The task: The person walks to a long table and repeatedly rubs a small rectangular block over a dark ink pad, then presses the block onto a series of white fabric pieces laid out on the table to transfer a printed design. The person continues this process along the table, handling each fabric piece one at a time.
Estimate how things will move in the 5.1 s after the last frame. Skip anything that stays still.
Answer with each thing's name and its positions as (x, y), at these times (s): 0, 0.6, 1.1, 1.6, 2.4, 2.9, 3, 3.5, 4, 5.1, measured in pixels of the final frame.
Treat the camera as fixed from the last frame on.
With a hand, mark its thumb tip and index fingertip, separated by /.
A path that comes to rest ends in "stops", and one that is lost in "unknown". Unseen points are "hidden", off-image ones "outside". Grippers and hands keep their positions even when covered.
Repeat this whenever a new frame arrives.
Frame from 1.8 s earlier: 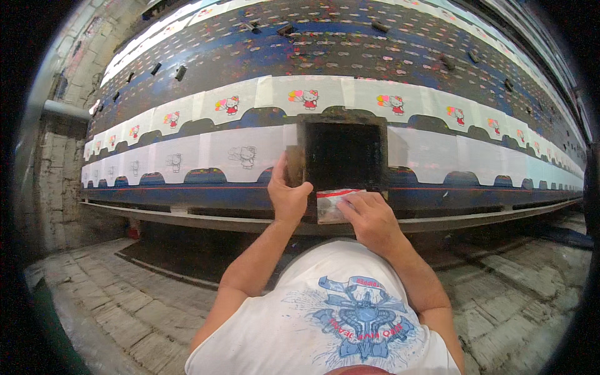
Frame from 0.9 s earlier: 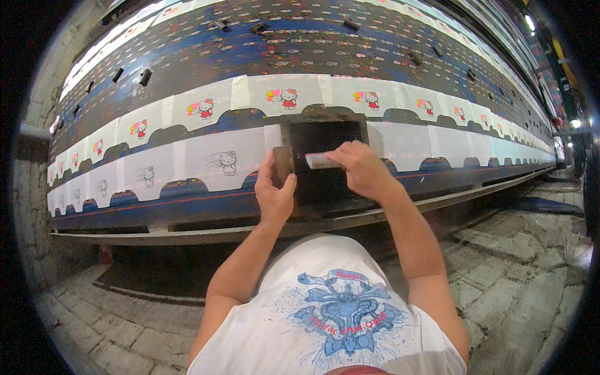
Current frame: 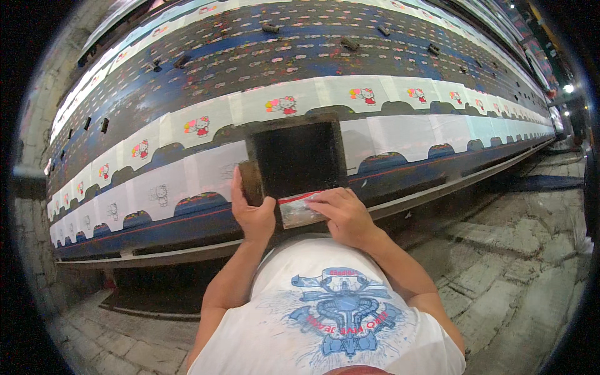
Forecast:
wooden screen printing frame with black ink: (296, 161) (337, 155) (338, 160) (338, 163) (348, 150) (406, 143) (410, 142) (413, 145) (411, 150) (442, 137)
small squeegee with red stripe: (304, 209) (347, 199) (334, 137) (335, 157) (359, 191) (416, 178) (420, 178) (421, 161) (408, 131) (458, 165)
left hand: (265, 198)/(237, 167) (306, 187)/(279, 156) (308, 180)/(282, 157) (307, 179)/(284, 159) (321, 185)/(294, 153) (383, 171)/(364, 141) (388, 170)/(369, 141) (392, 168)/(370, 140) (391, 169)/(368, 140) (430, 158)/(413, 132)
right hand: (332, 216)/(311, 203) (363, 206)/(350, 197) (356, 138)/(340, 132) (356, 161)/(337, 154) (383, 196)/(382, 184) (431, 185)/(431, 176) (433, 185)/(432, 176) (436, 160)/(425, 155) (424, 134)/(411, 127) (465, 173)/(465, 165)

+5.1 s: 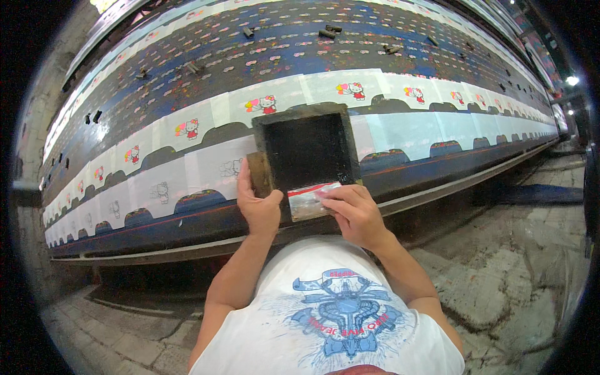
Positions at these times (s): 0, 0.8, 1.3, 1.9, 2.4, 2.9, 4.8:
wooden screen printing frame with black ink: (306, 157) (336, 155) (337, 160) (335, 155) (382, 145) (414, 142) (439, 140)
small squeegee with red stripe: (313, 201) (346, 186) (332, 137) (342, 197) (392, 187) (425, 179) (451, 173)
left hand: (275, 190)/(246, 158) (307, 184)/(279, 155) (308, 180)/(282, 156) (308, 183)/(279, 155) (357, 177)/(331, 143) (392, 168)/(371, 138) (422, 164)/(405, 133)
right hand: (333, 210)/(325, 201) (366, 186)/(352, 180) (353, 140)/(334, 133) (359, 204)/(347, 193) (411, 197)/(401, 182) (436, 186)/(430, 175) (458, 181)/(456, 169)

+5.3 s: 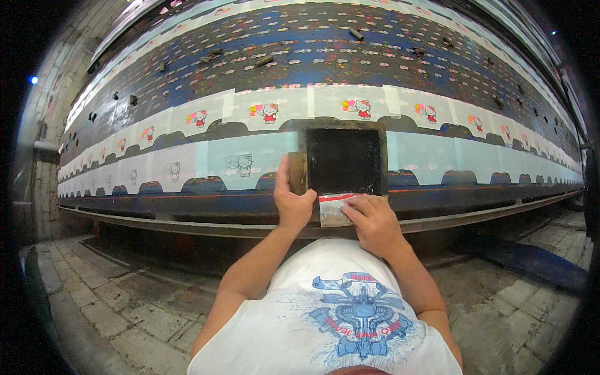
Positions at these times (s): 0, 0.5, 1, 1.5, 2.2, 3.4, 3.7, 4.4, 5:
wooden screen printing frame with black ink: (343, 165) (345, 170) (346, 171) (344, 168) (411, 164) (427, 172) (427, 171) (440, 165) (479, 167)
small squeegee with red stripe: (341, 209) (345, 174) (341, 145) (342, 205) (416, 206) (427, 140) (428, 175) (443, 202) (487, 198)
left hand: (310, 191)/(287, 155) (314, 191)/(292, 156) (315, 191)/(292, 156) (315, 188)/(290, 155) (383, 190)/(363, 153) (399, 181)/(381, 153) (400, 181)/(382, 153) (415, 189)/(398, 154) (463, 185)/(449, 155)
right hand: (356, 221)/(346, 207) (367, 175)/(353, 168) (361, 152)/(344, 141) (360, 218)/(342, 202) (428, 217)/(424, 203) (441, 145)/(429, 136) (443, 181)/(430, 170) (455, 213)/(452, 199) (493, 207)/(492, 199)

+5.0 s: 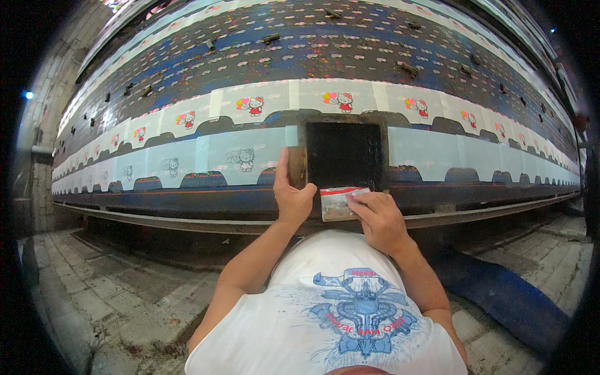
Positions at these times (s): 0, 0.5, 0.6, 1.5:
small squeegee with red stripe: (344, 203) (347, 192) (346, 173) (344, 201)
right hand: (361, 216)/(353, 205) (369, 193)/(356, 184) (367, 174)/(353, 165) (361, 211)/(346, 199)

